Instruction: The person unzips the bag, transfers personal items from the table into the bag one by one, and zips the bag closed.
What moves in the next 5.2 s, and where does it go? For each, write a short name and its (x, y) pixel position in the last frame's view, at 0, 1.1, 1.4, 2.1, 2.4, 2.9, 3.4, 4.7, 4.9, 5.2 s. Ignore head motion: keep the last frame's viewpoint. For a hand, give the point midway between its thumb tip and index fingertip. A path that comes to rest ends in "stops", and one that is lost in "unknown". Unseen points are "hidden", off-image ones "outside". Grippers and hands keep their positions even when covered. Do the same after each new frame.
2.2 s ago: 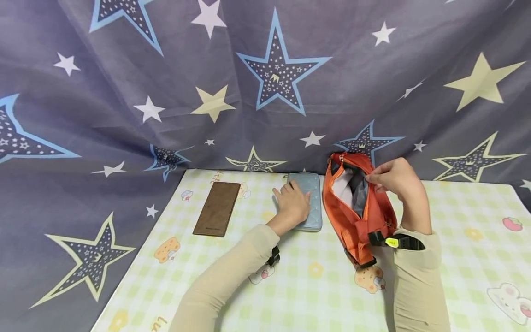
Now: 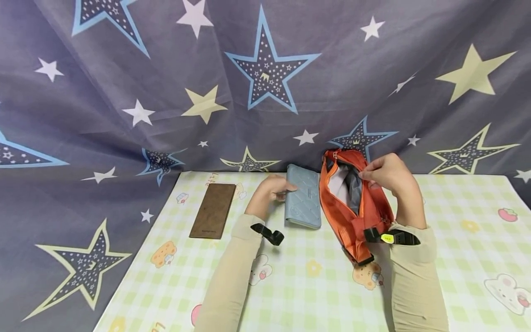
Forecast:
light blue wallet: (303, 196) (303, 197) (302, 196) (310, 182) (319, 186) (326, 188) (325, 183) (329, 196) (331, 191) (336, 191)
left hand: (287, 187) (287, 183) (288, 183) (294, 169) (307, 172) (319, 173) (316, 169) (321, 181) (321, 177) (326, 176)

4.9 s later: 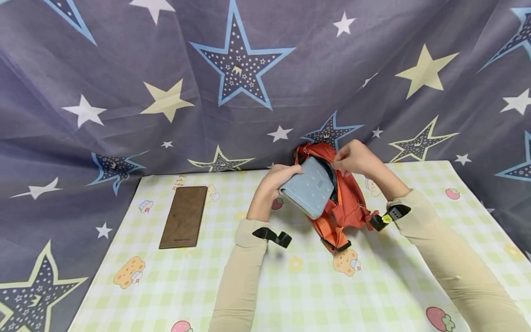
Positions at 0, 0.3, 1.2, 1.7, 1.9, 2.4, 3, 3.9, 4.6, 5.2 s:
light blue wallet: (309, 187) (313, 186) (310, 182) (307, 192) (306, 192) (312, 185) (324, 184) (327, 182) (326, 178) (326, 175)
left hand: (297, 174) (301, 172) (296, 169) (293, 180) (289, 180) (298, 174) (312, 170) (314, 168) (312, 165) (310, 163)
right hand: (325, 166) (325, 167) (326, 165) (325, 165) (327, 163) (328, 164) (325, 165) (334, 186) (333, 184) (333, 181)

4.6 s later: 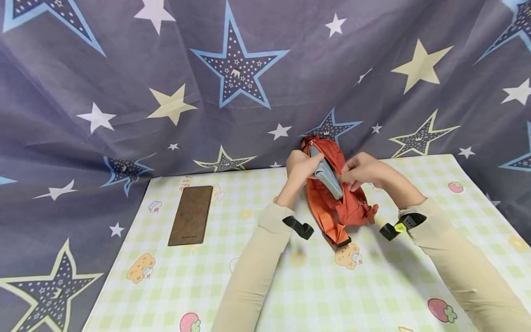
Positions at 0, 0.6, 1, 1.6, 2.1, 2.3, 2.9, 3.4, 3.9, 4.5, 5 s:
light blue wallet: (326, 174) (326, 172) (326, 171) (325, 169) (326, 167) (324, 166) (323, 167) (322, 163) (324, 167) stops
left hand: (312, 162) (310, 160) (318, 166) (323, 174) (320, 175) (319, 177) (317, 177) (318, 181) (318, 186) (316, 178) (271, 160)
right hand: (332, 180) (332, 177) (331, 175) (328, 164) (327, 165) (327, 160) (329, 157) (328, 157) (331, 159) (330, 162) (330, 164)

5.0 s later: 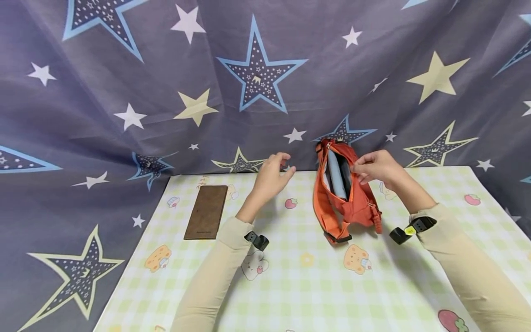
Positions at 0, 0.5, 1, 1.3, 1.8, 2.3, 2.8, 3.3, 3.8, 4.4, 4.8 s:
left hand: (286, 162) (236, 160) (207, 175) (202, 181) (201, 193) (200, 193) (200, 193) (199, 193) (198, 195) (194, 193) (200, 198)

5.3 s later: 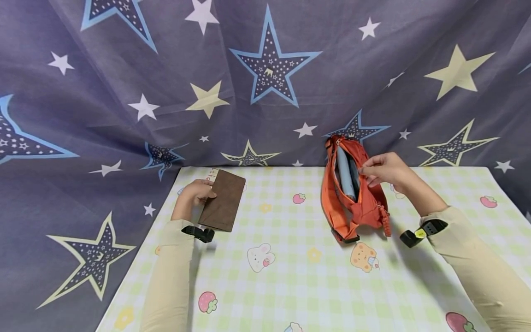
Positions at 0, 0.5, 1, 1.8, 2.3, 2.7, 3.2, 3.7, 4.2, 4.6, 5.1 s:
brown leather wallet: (222, 200) (223, 201) (227, 199) (230, 197) (235, 195) (244, 192) (262, 184) (292, 178) (322, 176) (330, 175) (333, 179)
left hand: (210, 189) (210, 190) (210, 194) (214, 192) (217, 189) (224, 186) (242, 177) (272, 169) (303, 166) (312, 166) (316, 170)

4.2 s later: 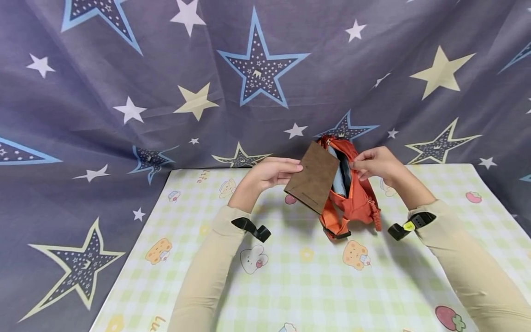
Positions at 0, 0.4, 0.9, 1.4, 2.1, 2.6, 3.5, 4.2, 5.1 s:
brown leather wallet: (313, 177) (320, 175) (323, 179) (330, 177) (332, 179) (336, 180) (338, 176) (339, 176) (339, 169)
left hand: (294, 167) (303, 167) (307, 171) (315, 168) (320, 170) (323, 169) (320, 170) (319, 168) (327, 179)

